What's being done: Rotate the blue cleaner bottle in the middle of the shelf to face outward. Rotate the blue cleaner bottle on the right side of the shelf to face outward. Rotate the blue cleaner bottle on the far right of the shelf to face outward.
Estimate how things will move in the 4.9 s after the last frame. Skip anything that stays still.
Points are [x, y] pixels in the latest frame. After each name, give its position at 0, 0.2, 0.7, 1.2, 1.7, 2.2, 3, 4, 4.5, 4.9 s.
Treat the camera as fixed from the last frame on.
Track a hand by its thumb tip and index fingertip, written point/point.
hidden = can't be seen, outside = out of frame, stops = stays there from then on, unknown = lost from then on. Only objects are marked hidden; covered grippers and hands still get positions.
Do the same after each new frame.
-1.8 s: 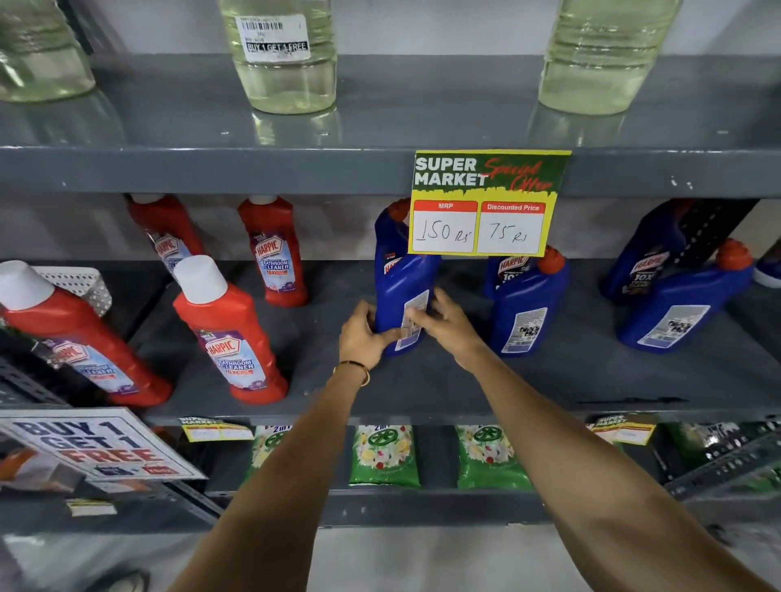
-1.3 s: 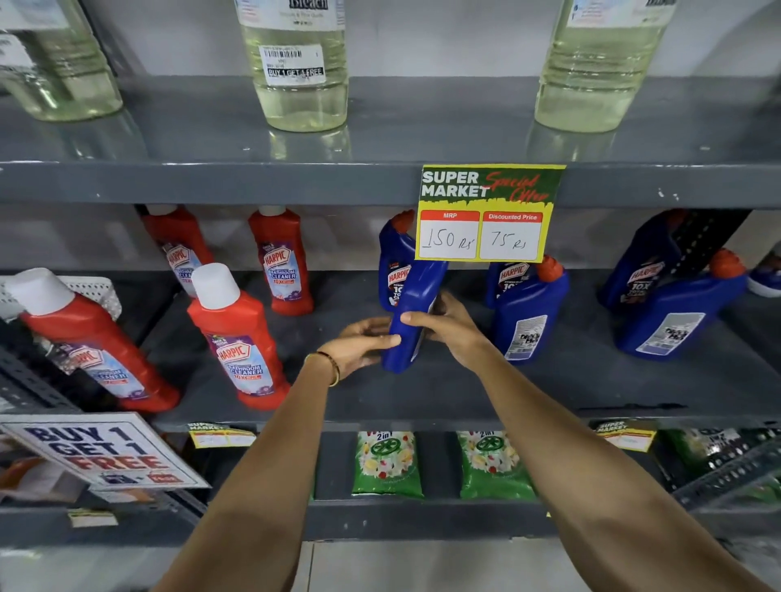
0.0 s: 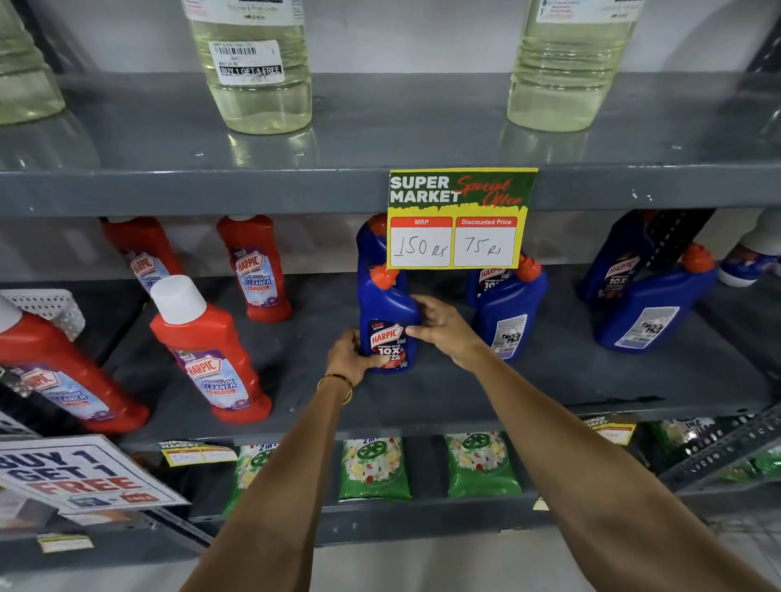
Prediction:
blue Harpic cleaner bottle: [510, 311] [510, 311] [510, 311] [509, 311] [513, 296] [540, 296] [523, 298] [522, 315] stops
left hand: [388, 363]/[368, 340] [388, 362]/[368, 345] [431, 372]/[408, 373] [493, 346]/[463, 322] [515, 331]/[487, 317] [518, 333]/[509, 312] [517, 332]/[493, 318] [521, 355]/[484, 355] [614, 341]/[577, 337] [635, 336]/[611, 310]
right hand: [406, 333]/[406, 300] [406, 336]/[406, 301] [471, 350]/[490, 341] [515, 332]/[523, 319] [521, 306]/[516, 289] [518, 311]/[516, 290] [538, 305]/[533, 279] [554, 330]/[566, 306] [667, 326]/[693, 321] [655, 326]/[652, 310]

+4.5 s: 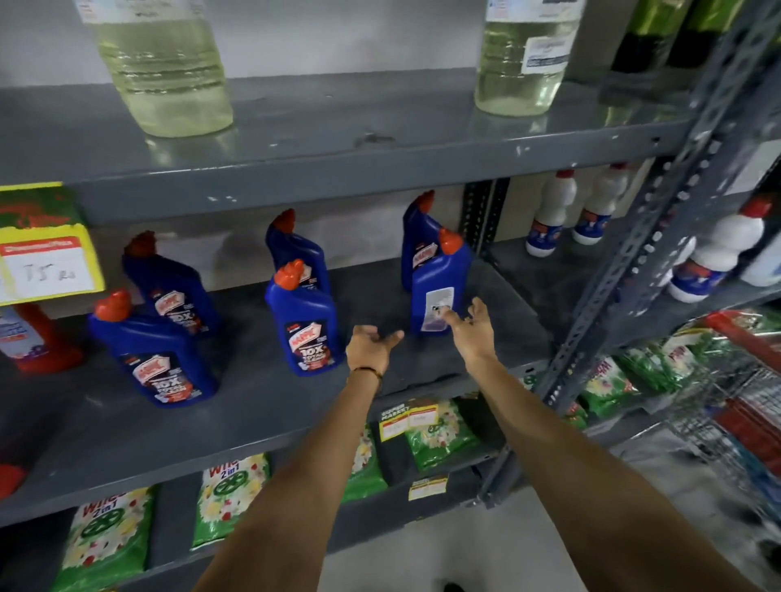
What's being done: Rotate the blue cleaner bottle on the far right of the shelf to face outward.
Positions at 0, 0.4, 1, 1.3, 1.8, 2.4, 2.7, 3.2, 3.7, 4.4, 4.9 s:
blue Harpic cleaner bottle: [439, 287] [438, 286] [445, 266] [459, 271] [457, 274] [447, 280] [452, 286] [448, 287] [460, 302] [467, 319] [469, 322]
left hand: [401, 330]/[376, 332] [431, 320]/[413, 299] [450, 293]/[421, 290] [457, 301]/[447, 292] [469, 300]/[454, 289] [450, 313]/[430, 299] [452, 320]/[431, 307] [449, 335]/[426, 318] [458, 350]/[437, 333] [464, 371]/[440, 351] [456, 380]/[429, 355]
right hand: [445, 308]/[476, 298] [444, 309]/[448, 293] [443, 274]/[441, 261] [437, 272]/[439, 263] [453, 263]/[447, 260] [465, 282]/[457, 259] [460, 302]/[452, 283] [459, 328]/[453, 308] [467, 346]/[462, 324] [479, 364]/[475, 342] [480, 370]/[480, 341]

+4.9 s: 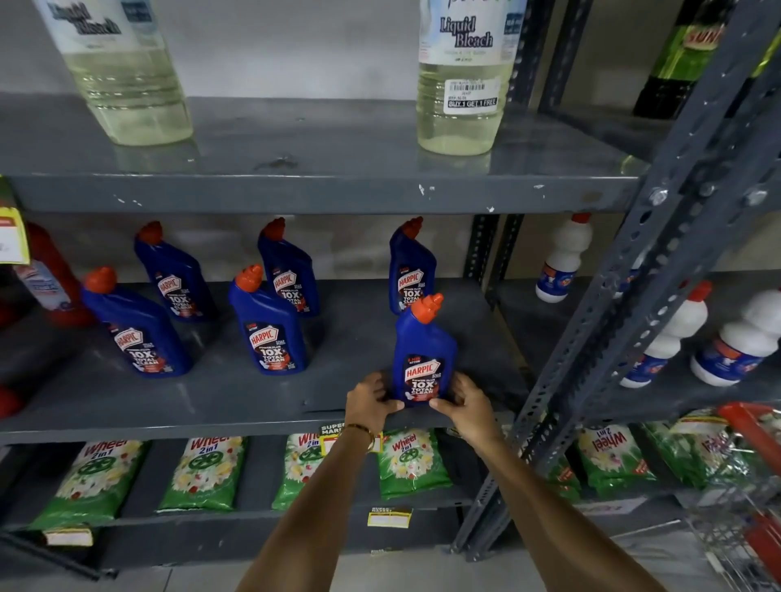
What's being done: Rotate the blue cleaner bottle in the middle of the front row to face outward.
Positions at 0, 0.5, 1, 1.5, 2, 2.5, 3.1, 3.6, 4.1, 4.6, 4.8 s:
blue Harpic cleaner bottle: [269, 325] [269, 325] [269, 325] [270, 323] [268, 347] [270, 356] stops
left hand: [403, 411]/[386, 379] [310, 407]/[298, 385] [253, 382]/[240, 359] [262, 366]/[258, 349] [258, 393]/[254, 371] [260, 403]/[258, 380] [257, 410]/[253, 383] [165, 416]/[163, 389] [108, 383]/[103, 362] [133, 366]/[134, 350] [125, 376]/[126, 360]
right hand: [431, 406]/[443, 376] [395, 409]/[413, 409] [296, 381]/[321, 364] [286, 369]/[299, 350] [287, 392]/[301, 381] [289, 402]/[303, 395] [286, 409]/[302, 395] [248, 420]/[273, 418] [155, 382]/[197, 369] [156, 366]/[182, 348] [149, 376]/[176, 358]

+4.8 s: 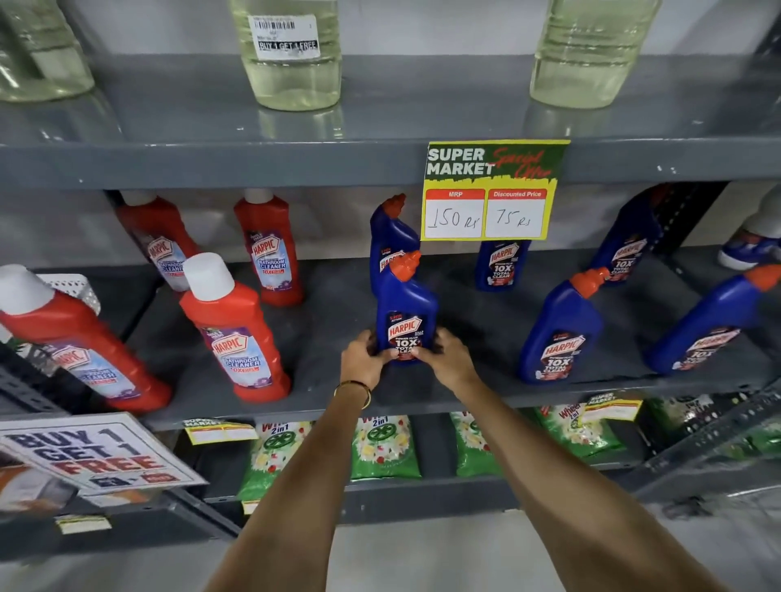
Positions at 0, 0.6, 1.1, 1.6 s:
blue Harpic cleaner bottle: [405, 312] [408, 335] stops
left hand: [398, 353]/[382, 337] [401, 379]/[383, 362] [399, 380]/[381, 364] [397, 386]/[379, 371]
right hand: [411, 352]/[422, 333] [414, 378]/[425, 361] [414, 382]/[426, 362] [422, 383]/[433, 366]

